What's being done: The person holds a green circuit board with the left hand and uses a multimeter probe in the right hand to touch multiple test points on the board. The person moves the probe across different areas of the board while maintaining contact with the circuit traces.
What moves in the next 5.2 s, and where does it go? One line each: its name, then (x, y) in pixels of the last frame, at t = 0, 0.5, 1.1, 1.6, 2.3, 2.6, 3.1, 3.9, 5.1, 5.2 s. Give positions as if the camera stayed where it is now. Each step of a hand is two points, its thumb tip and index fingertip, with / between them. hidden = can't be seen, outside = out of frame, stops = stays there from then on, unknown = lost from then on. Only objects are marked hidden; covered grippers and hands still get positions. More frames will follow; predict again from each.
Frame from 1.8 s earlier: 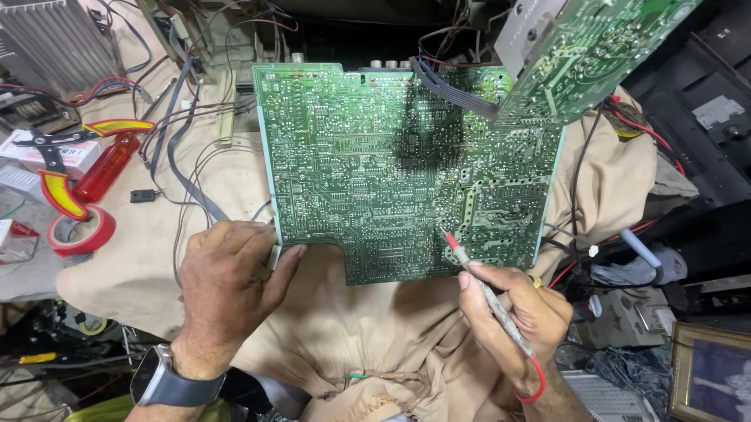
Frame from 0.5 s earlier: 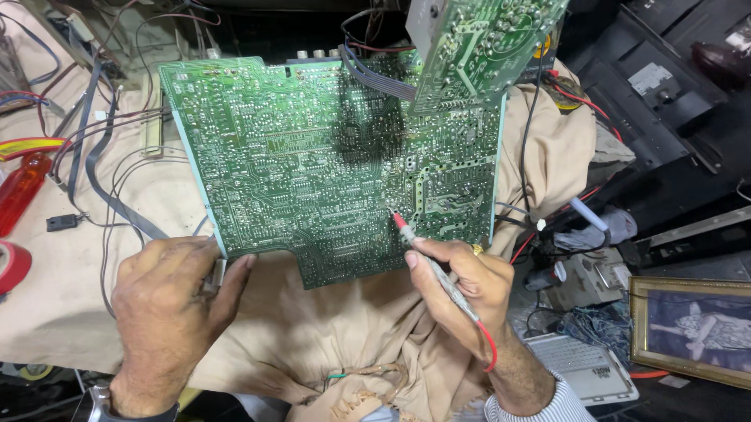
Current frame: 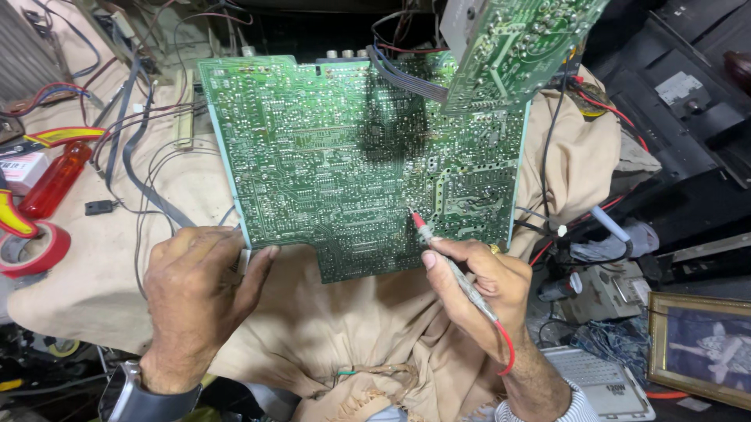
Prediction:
grey and red multimeter probe: (453, 267) (449, 267) (442, 270) (442, 272) (530, 265) (512, 245) (490, 245) (474, 241) (462, 236) (459, 235)
right hand: (432, 258)/(439, 240) (430, 263)/(434, 243) (421, 264)/(429, 243) (421, 266)/(430, 246) (510, 259)/(532, 237) (500, 246)/(507, 221) (477, 240)/(485, 225) (460, 235)/(467, 220) (447, 231)/(454, 214) (446, 231)/(453, 214)

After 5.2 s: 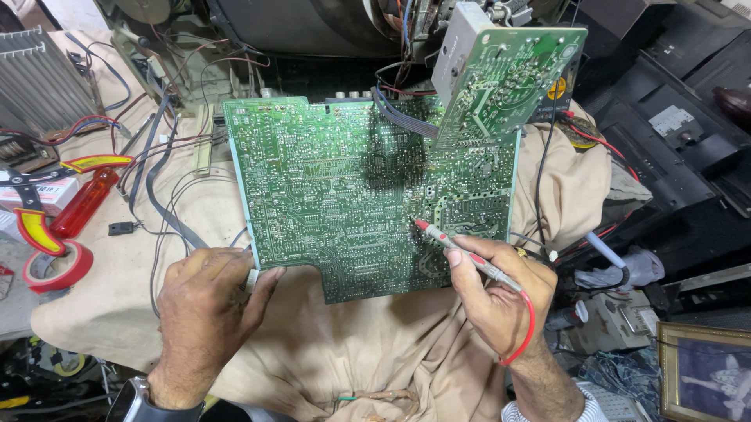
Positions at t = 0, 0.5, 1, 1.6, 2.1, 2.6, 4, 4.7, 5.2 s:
grey and red multimeter probe: (468, 256) (462, 255) (452, 264) (536, 240) (545, 192) (536, 188) (605, 215) (677, 259) (609, 272)
right hand: (456, 252)/(462, 236) (448, 252)/(454, 237) (439, 265)/(442, 247) (519, 234)/(535, 220) (536, 193)/(545, 176) (532, 191)/(538, 174) (600, 218)/(605, 205) (694, 336)/(654, 302) (648, 375)/(610, 314)

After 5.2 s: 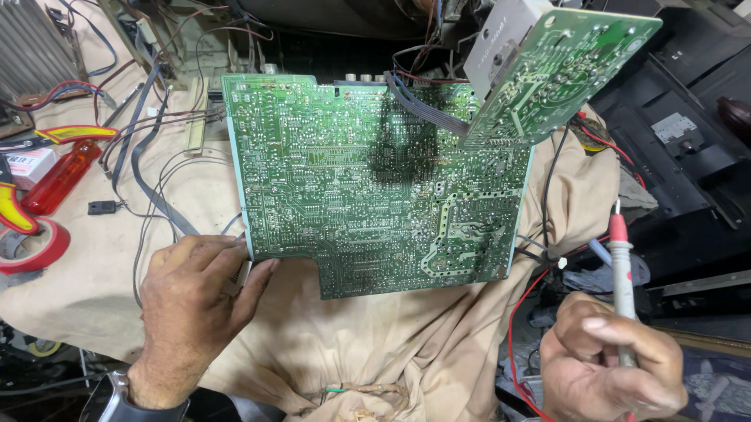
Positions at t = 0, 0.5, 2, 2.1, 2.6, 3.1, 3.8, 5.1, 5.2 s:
grey and red multimeter probe: (623, 285) (563, 295) (491, 315) (490, 315) (485, 315) (480, 305) (485, 309) (475, 291) (472, 288)
right hand: (660, 396)/(618, 327) (581, 367)/(585, 282) (484, 309)/(500, 301) (481, 309)/(497, 301) (473, 307)/(487, 300) (469, 298)/(483, 288) (477, 298)/(490, 293) (456, 291)/(473, 270) (455, 288)/(472, 269)

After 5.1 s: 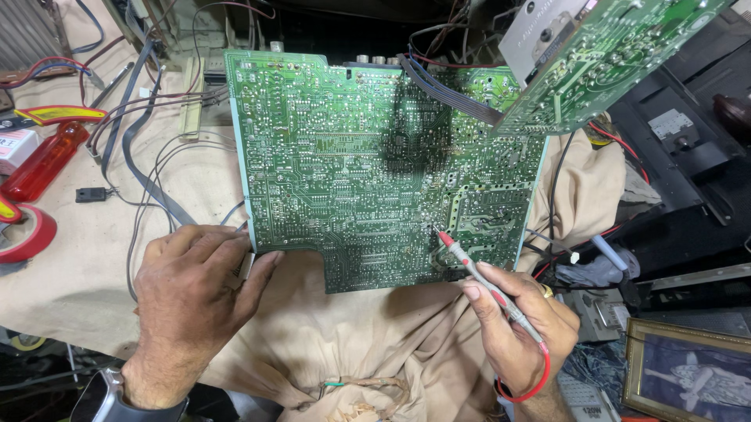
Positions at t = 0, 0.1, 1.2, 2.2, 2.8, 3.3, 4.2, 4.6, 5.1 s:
grey and red multimeter probe: (488, 285) (486, 282) (492, 274) (485, 281) (474, 290) (554, 313) (489, 311) (486, 312) (474, 313)
right hand: (468, 285)/(486, 264) (468, 282)/(486, 263) (478, 272)/(491, 253) (466, 279)/(481, 260) (456, 288)/(473, 274) (555, 318)/(564, 294) (474, 305)/(487, 292) (473, 305)/(484, 292) (461, 309)/(473, 292)

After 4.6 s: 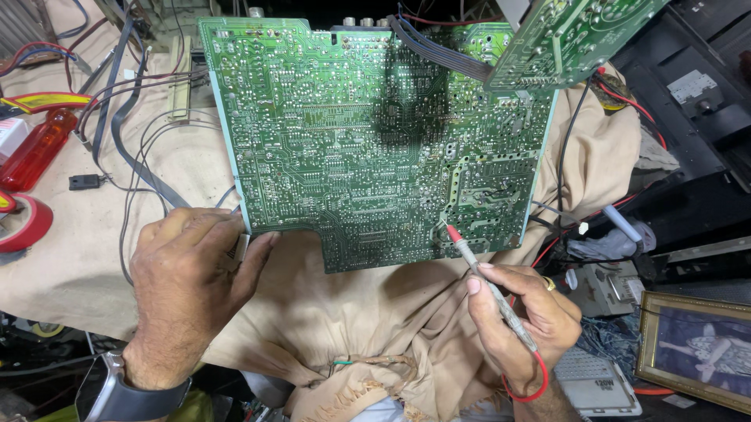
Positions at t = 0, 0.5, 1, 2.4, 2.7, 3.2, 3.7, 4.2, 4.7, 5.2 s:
grey and red multimeter probe: (489, 286) (477, 288) (476, 288) (504, 286) (533, 286) (529, 296) (515, 277) (497, 229) (489, 223) (485, 226)
right hand: (476, 279)/(487, 265) (463, 284)/(476, 266) (462, 285)/(474, 265) (494, 279)/(507, 262) (545, 308)/(561, 272) (570, 341)/(544, 289) (507, 273)/(529, 261) (483, 227)/(493, 205) (474, 223)/(484, 202) (473, 224)/(475, 206)

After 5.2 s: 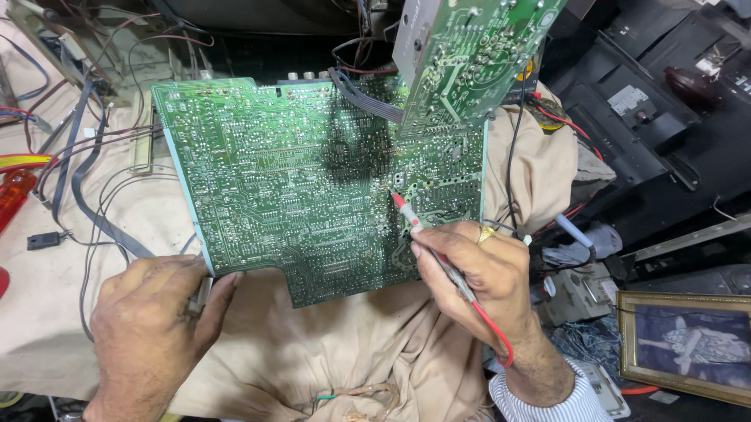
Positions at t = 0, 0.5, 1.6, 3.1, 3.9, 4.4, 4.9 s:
grey and red multimeter probe: (432, 249) (430, 250) (459, 250) (444, 249) (435, 257) (438, 258) (443, 255)
right hand: (422, 247)/(420, 231) (417, 252)/(417, 239) (442, 248)/(444, 229) (428, 248)/(431, 233) (420, 259)/(426, 246) (424, 256)/(426, 240) (428, 253)/(429, 236)

